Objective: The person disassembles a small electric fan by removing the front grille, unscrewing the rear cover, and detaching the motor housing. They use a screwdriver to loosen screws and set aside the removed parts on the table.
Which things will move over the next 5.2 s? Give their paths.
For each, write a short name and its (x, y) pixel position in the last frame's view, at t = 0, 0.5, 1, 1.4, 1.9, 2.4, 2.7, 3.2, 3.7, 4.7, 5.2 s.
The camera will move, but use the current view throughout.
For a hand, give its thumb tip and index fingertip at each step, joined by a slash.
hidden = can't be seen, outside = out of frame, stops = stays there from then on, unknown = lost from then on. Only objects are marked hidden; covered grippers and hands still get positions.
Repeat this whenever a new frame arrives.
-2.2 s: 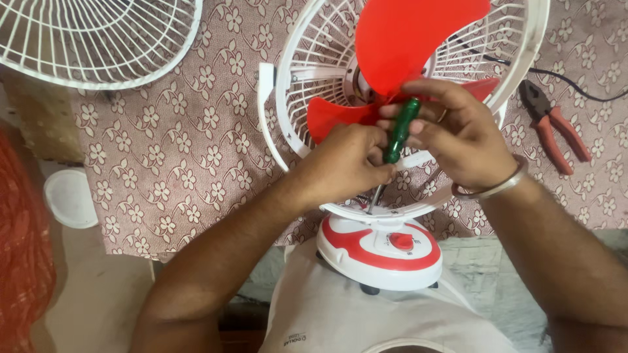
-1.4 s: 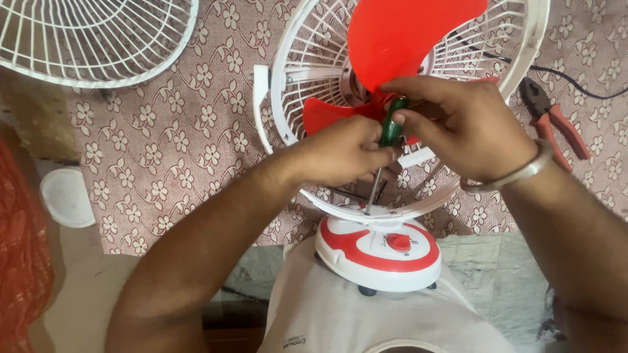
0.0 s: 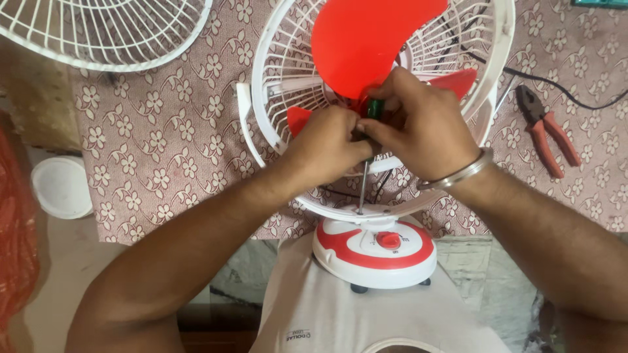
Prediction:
white table fan with red blades: (371, 113) (376, 114) (366, 113) (370, 115) (368, 109) (366, 109) (362, 108) (361, 108) (365, 106) (355, 109) (358, 106)
left hand: (373, 146)/(370, 147) (388, 147)/(385, 153) (393, 159)/(394, 168) (378, 148)/(384, 158) (373, 146)/(356, 149) (377, 152)/(376, 164) (386, 151)/(357, 162) (375, 152)/(369, 165) (369, 150)/(357, 149) (381, 163)/(359, 174) (381, 157)/(355, 171)
right hand: (365, 124)/(379, 96) (379, 116)/(368, 96) (373, 115)/(393, 113) (380, 123)/(360, 101) (355, 121)/(353, 102) (375, 122)/(356, 101) (374, 114)/(369, 103) (376, 118)/(359, 98) (359, 123)/(355, 97) (361, 114)/(387, 116) (373, 121)/(374, 116)

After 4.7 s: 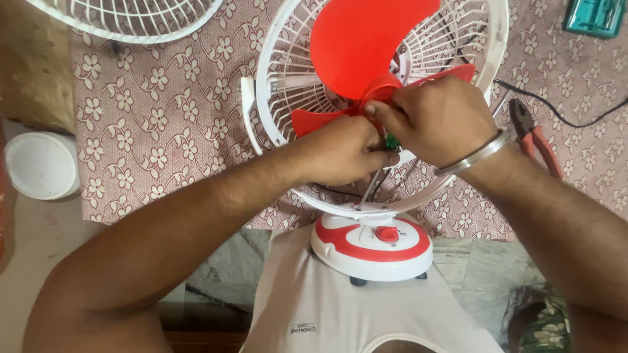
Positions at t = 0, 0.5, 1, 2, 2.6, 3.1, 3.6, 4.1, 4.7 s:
white table fan with red blades: (371, 106) (374, 104) (372, 103) (382, 111) (409, 97) (430, 50) (432, 57) (429, 54) (451, 36)
green-handled screwdriver: (387, 152) (388, 145) (384, 147) (553, 153) (547, 170) outside stops
left hand: (393, 161)/(368, 171) (393, 155)/(364, 168) (400, 152)/(392, 172) (348, 265)/(369, 212) (379, 247)/(394, 195) (384, 76)/(372, 83) (380, 81)/(375, 86) (372, 73)/(367, 82) (404, 18)/(399, 37)
right hand: (378, 111)/(402, 116) (390, 119)/(389, 115) (407, 136)/(390, 122) (550, 168)/(549, 149) (487, 179)/(516, 156) (472, 155)/(472, 124) (477, 143)/(465, 125) (475, 142)/(468, 119) (495, 92)/(502, 46)

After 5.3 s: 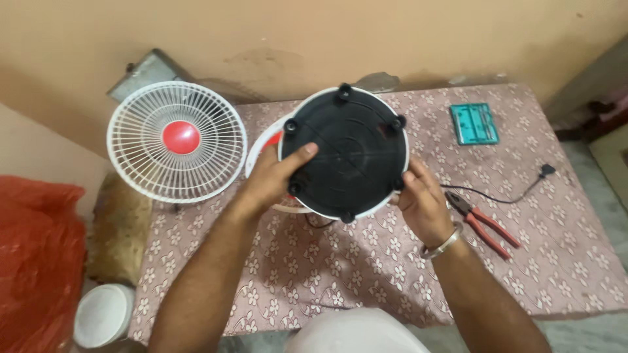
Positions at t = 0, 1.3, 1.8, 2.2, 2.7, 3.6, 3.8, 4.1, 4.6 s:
white table fan with red blades: (332, 155) (312, 128) (331, 150) (350, 175) (360, 175) (355, 177) stops
green-handled screwdriver: hidden (465, 245) (460, 242) (458, 233) (462, 248) (456, 256) (456, 269) (457, 258) (473, 261)
left hand: (312, 147)/(318, 143) (286, 120)/(287, 105) (320, 173)/(316, 159) (400, 229)/(380, 193) (396, 233)/(380, 186) (363, 202)/(356, 179) (361, 201)/(355, 181) (358, 202)/(353, 183) (342, 194)/(343, 179)
right hand: (410, 172)/(395, 149) (456, 254)/(469, 259) (463, 251)/(469, 251) (463, 236)/(468, 238) (475, 233)/(460, 238) (459, 265)/(446, 250) (459, 281)/(448, 267) (459, 265)/(441, 245) (460, 271)/(464, 252)

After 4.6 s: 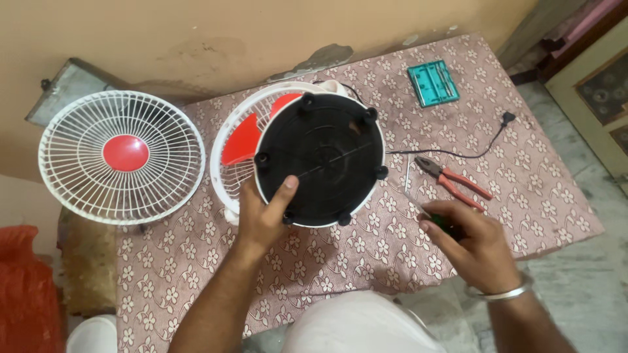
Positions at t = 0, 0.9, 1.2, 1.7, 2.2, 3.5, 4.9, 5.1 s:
white table fan with red blades: (302, 155) (307, 149) (306, 147) (310, 147) (310, 146) (295, 113) (296, 117) (297, 118)
green-handled screwdriver: (435, 219) (430, 197) (432, 198) (434, 199) (434, 199) (390, 171) (391, 132) (395, 131)
left hand: (292, 180)/(294, 162) (302, 180)/(301, 165) (299, 181)/(300, 165) (304, 181)/(303, 163) (305, 181)/(304, 165) (319, 152)/(306, 132) (292, 138)/(287, 120) (291, 140)/(287, 122)
right hand: (427, 228)/(429, 207) (439, 222)/(430, 200) (441, 222)/(433, 199) (444, 223)/(436, 198) (440, 223)/(433, 198) (396, 176)/(394, 187) (407, 142)/(406, 120) (398, 138)/(401, 133)

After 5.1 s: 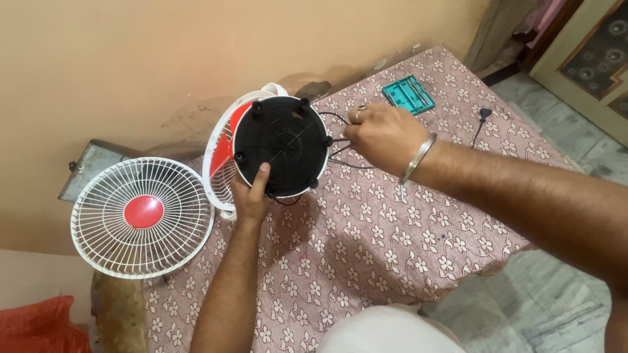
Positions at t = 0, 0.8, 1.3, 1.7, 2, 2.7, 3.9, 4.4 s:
green-handled screwdriver: (349, 139) (349, 134) (341, 133) (341, 133) (341, 133) (346, 100) (331, 106) (331, 104)
left hand: (265, 166)/(263, 152) (256, 166)/(253, 152) stops
right hand: (353, 144)/(356, 140) (353, 144)/(368, 136) (354, 135)/(344, 128) (353, 130)/(352, 126) (351, 138)/(345, 131) (346, 106)/(349, 92) (333, 112)/(333, 101) (334, 110)/(333, 101)

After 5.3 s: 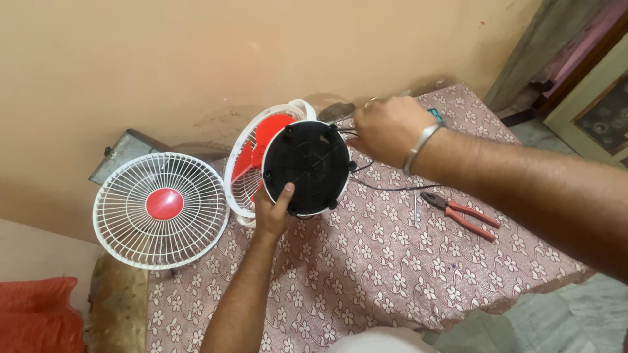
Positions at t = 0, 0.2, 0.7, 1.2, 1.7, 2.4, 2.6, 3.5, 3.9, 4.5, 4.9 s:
green-handled screwdriver: (355, 129) (356, 129) (350, 129) (358, 126) (356, 127) (363, 126) (352, 126) (351, 116) (353, 116) (345, 122) (329, 134)
left hand: (291, 185)/(288, 171) (292, 186)/(293, 174) (292, 186)/(291, 172) (292, 185)/(289, 170) (290, 184)/(288, 169) (293, 185)/(291, 171) (290, 184)/(289, 172) (287, 185)/(275, 166) (287, 184)/(275, 167) (288, 185)/(284, 170) (291, 183)/(289, 171)
right hand: (354, 142)/(377, 132) (364, 125)/(374, 126) (362, 133)/(363, 128) (353, 140)/(370, 117) (372, 126)/(371, 129) (358, 126)/(360, 112) (364, 122)/(358, 116) (352, 129)/(373, 121) (363, 126)/(373, 126) (369, 126)/(352, 112) (340, 140)/(330, 126)

